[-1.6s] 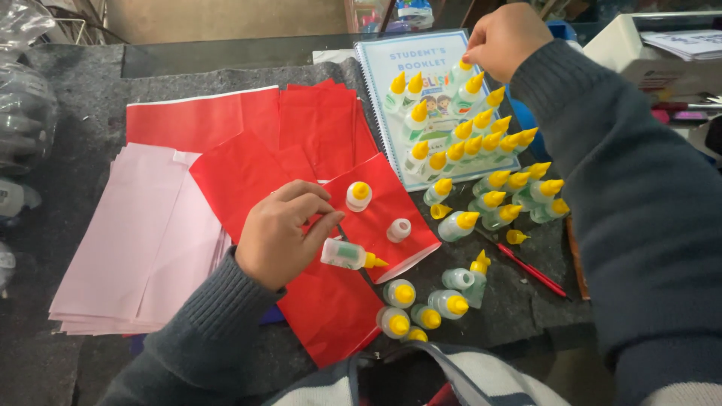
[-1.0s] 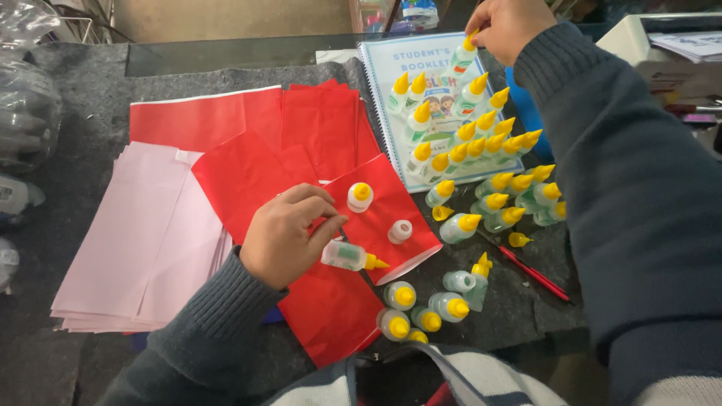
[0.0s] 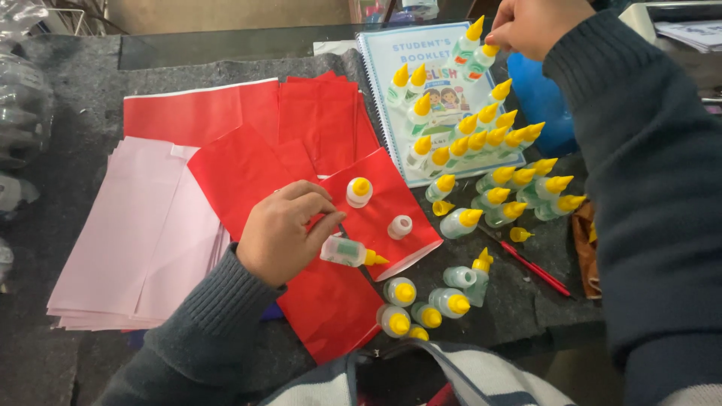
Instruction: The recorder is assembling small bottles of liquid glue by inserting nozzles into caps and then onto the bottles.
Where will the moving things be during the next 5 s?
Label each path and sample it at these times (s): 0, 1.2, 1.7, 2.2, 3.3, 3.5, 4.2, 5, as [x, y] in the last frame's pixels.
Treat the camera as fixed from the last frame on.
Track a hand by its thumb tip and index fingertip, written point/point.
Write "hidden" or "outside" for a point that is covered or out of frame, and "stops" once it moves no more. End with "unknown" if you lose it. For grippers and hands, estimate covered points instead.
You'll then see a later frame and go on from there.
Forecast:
small clear glue bottle body: [464, 48] [464, 48] [466, 50] hidden [369, 208] [374, 237] [385, 236] [383, 229]
yellow pointed bottle cap: [475, 29] [475, 29] [477, 29] hidden [389, 173] [396, 221] [411, 221] [470, 215]
left hand: [338, 219]/[329, 214] [339, 218]/[330, 213] [338, 217]/[329, 212] [334, 209]/[329, 203] [381, 228]/[381, 188] [365, 254]/[392, 226] [372, 257]/[395, 234] [381, 252]/[396, 217]
right hand: [487, 35]/[500, 27] [486, 27]/[496, 21] [476, 25]/[479, 19] unknown

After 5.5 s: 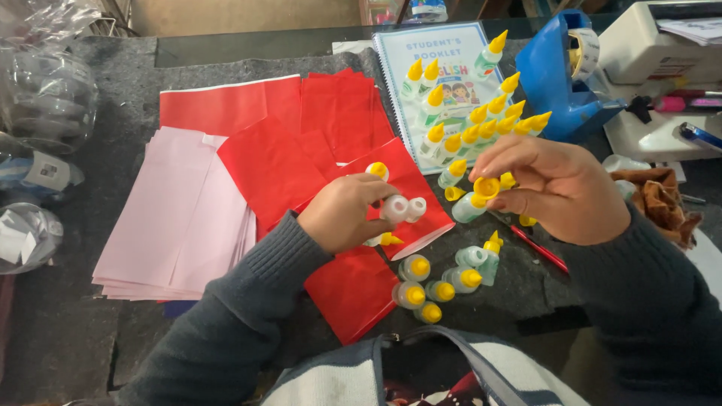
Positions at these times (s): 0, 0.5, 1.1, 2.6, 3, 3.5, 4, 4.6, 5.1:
yellow pointed bottle cap: [486, 187] [497, 188] [503, 208] [463, 208] [454, 208] [444, 193] [435, 180] [416, 182] [409, 177]
red craft knife: [540, 249] [540, 249] hidden hidden hidden hidden hidden [512, 199] [517, 185]
left hand: [392, 225]/[399, 198] [399, 225]/[393, 203] [393, 226]/[385, 200] [445, 205]/[460, 199] [436, 201]/[456, 192] [426, 183]/[445, 179] [419, 183]/[439, 167] [400, 171]/[422, 168] [394, 168]/[410, 166]
right hand: [497, 206]/[487, 179] [496, 209]/[506, 191] [495, 223]/[518, 211] [461, 225]/[474, 206] [463, 245]/[488, 215] [519, 221]/[524, 215] [524, 240]/[527, 229] [472, 205]/[466, 181] [445, 190]/[439, 172]

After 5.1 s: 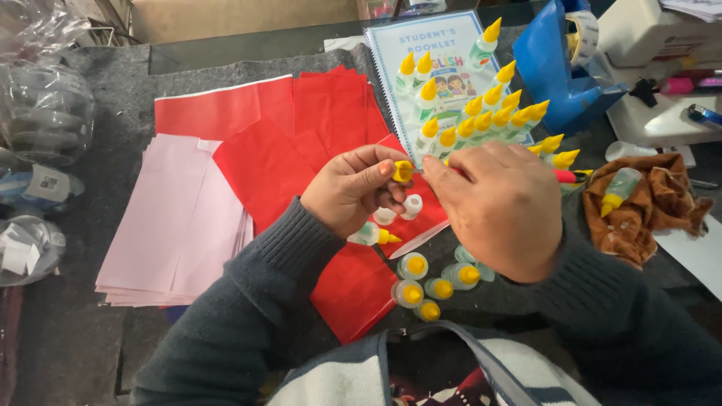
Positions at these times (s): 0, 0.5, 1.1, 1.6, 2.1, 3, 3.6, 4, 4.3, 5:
yellow pointed bottle cap: [402, 171] [404, 177] [403, 172] [406, 177] [409, 184] [406, 180] [408, 176] [404, 177] [409, 181] [407, 185]
red craft knife: [508, 175] [501, 171] [502, 167] [496, 175] [487, 185] [492, 183] [502, 174] [501, 173] [497, 180] [491, 193]
left hand: [386, 163]/[402, 160] [390, 171]/[406, 163] [391, 164]/[406, 163] [397, 178]/[410, 167] [400, 184]/[414, 175] [392, 178]/[408, 166] [396, 175]/[412, 166] [392, 171]/[408, 167] [398, 181]/[412, 170] [395, 185]/[410, 175]
right hand: [434, 182]/[427, 165] [425, 192]/[428, 184] [429, 185]/[430, 178] [419, 182]/[436, 186] [415, 191]/[430, 196] [430, 194]/[453, 200] [432, 186]/[443, 185] [427, 190]/[438, 189] [422, 185]/[442, 192] [423, 190]/[425, 197]

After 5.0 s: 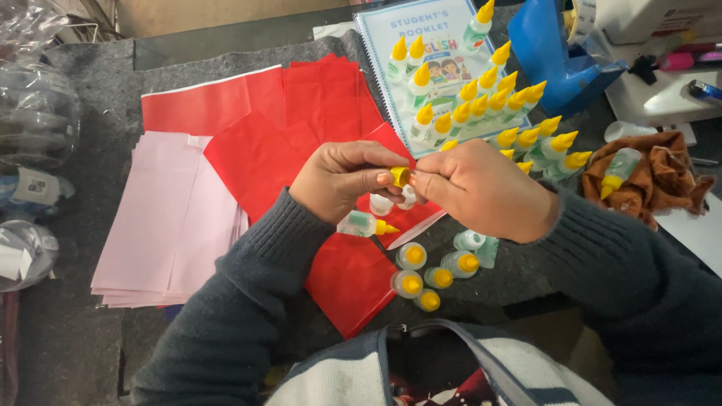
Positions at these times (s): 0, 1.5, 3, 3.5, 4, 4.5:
left hand: [387, 176]/[402, 165] [387, 184]/[397, 167] [381, 183]/[391, 166] [379, 175]/[398, 174] [376, 164]/[394, 175] [378, 163]/[397, 167]
right hand: [415, 180]/[418, 187] [412, 178]/[420, 208] [410, 195]/[421, 193] [422, 199]/[429, 199] [414, 190]/[426, 194] [418, 195]/[418, 193]

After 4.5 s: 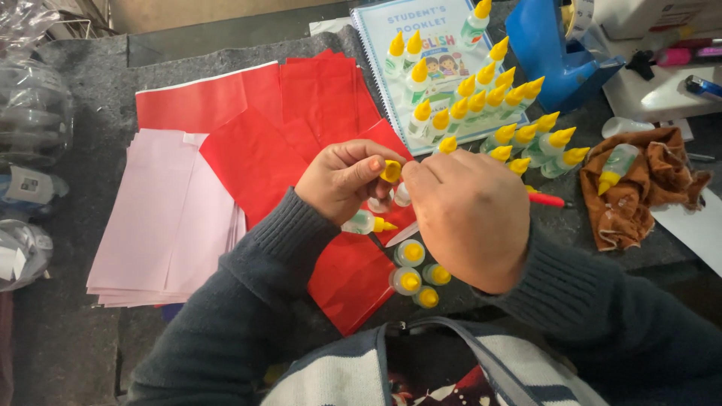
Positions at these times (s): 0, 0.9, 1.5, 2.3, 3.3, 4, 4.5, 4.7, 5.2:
yellow pointed bottle cap: [390, 171] [395, 172] [393, 171] [393, 175] [396, 180] [392, 186] [393, 178] [392, 177] [394, 186]
left hand: [378, 159]/[397, 162] [386, 159]/[399, 167] [383, 161]/[397, 161] [381, 163]/[397, 162] [389, 171]/[403, 171] [383, 176]/[401, 176] [385, 168]/[402, 167] [386, 169]/[401, 166] [382, 180]/[400, 174]
right hand: [419, 191]/[419, 189] [418, 190]/[428, 198] [408, 179]/[422, 190] [413, 196]/[424, 200] [416, 190]/[426, 196] [407, 192]/[411, 190] [409, 181]/[421, 188] [409, 183]/[419, 188] [408, 192]/[412, 190]

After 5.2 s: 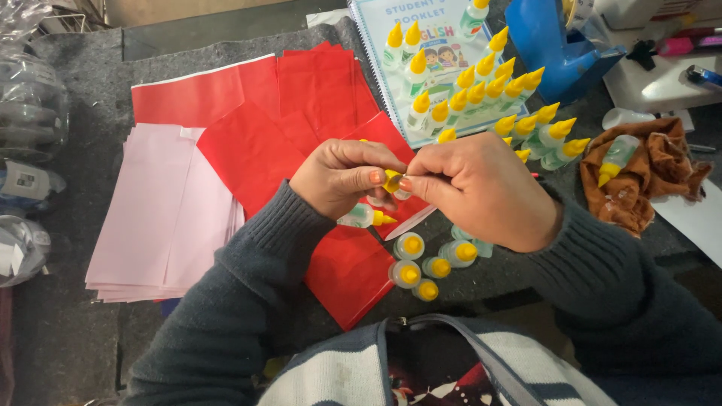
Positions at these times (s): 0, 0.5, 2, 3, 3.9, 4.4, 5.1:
left hand: [379, 173]/[398, 168] [374, 172]/[392, 164] [387, 175]/[399, 163] [389, 184]/[396, 166] [374, 183]/[387, 168] [386, 179]/[397, 162] [388, 190]/[394, 172]
right hand: [406, 186]/[410, 184] [409, 183]/[407, 190] [407, 172]/[424, 181] [415, 177]/[418, 179] [405, 187]/[410, 187] [410, 180]/[426, 188] [414, 180]/[412, 195]

